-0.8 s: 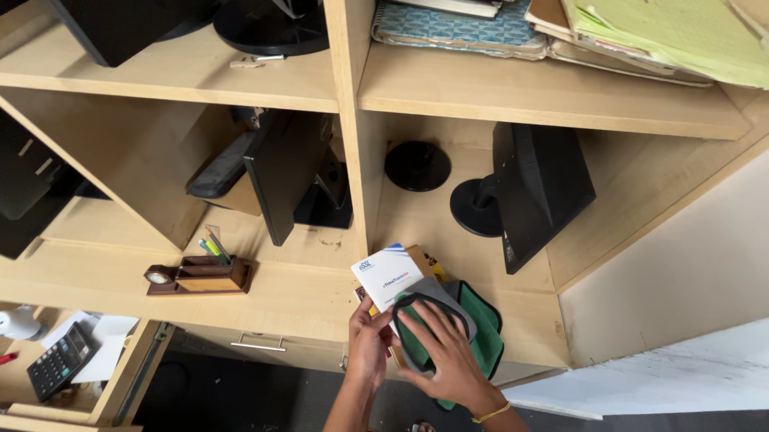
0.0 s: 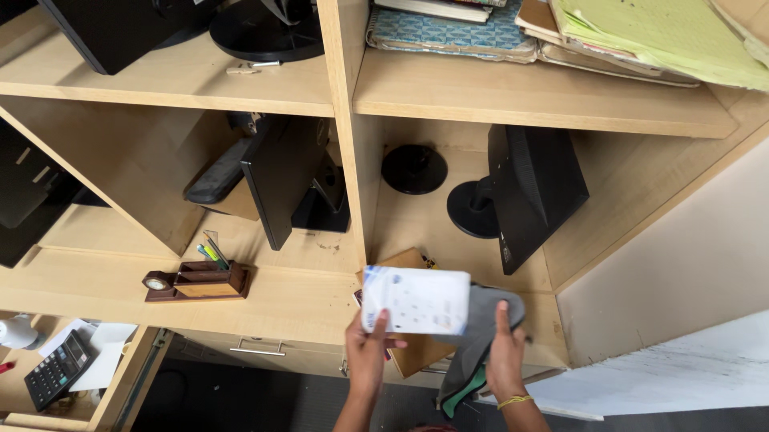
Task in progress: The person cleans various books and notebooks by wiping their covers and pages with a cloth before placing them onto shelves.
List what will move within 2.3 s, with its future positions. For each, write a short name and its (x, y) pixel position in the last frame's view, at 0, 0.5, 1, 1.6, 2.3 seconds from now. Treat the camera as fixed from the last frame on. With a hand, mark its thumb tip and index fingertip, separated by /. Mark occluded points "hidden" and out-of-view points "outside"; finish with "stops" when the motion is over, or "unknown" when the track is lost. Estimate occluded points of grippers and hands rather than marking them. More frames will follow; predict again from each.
small white booklet: (416, 301) (407, 310) (420, 220) outside outside
left hand: (384, 312)/(389, 300) (416, 331)/(416, 310) (386, 272)/(388, 231) (428, 9)/outside (482, 82)/(493, 22)
right hand: (503, 303)/(493, 307) (424, 342)/(432, 310) (482, 325)/(475, 318) (485, 324)/(477, 323) (493, 304)/(489, 319)

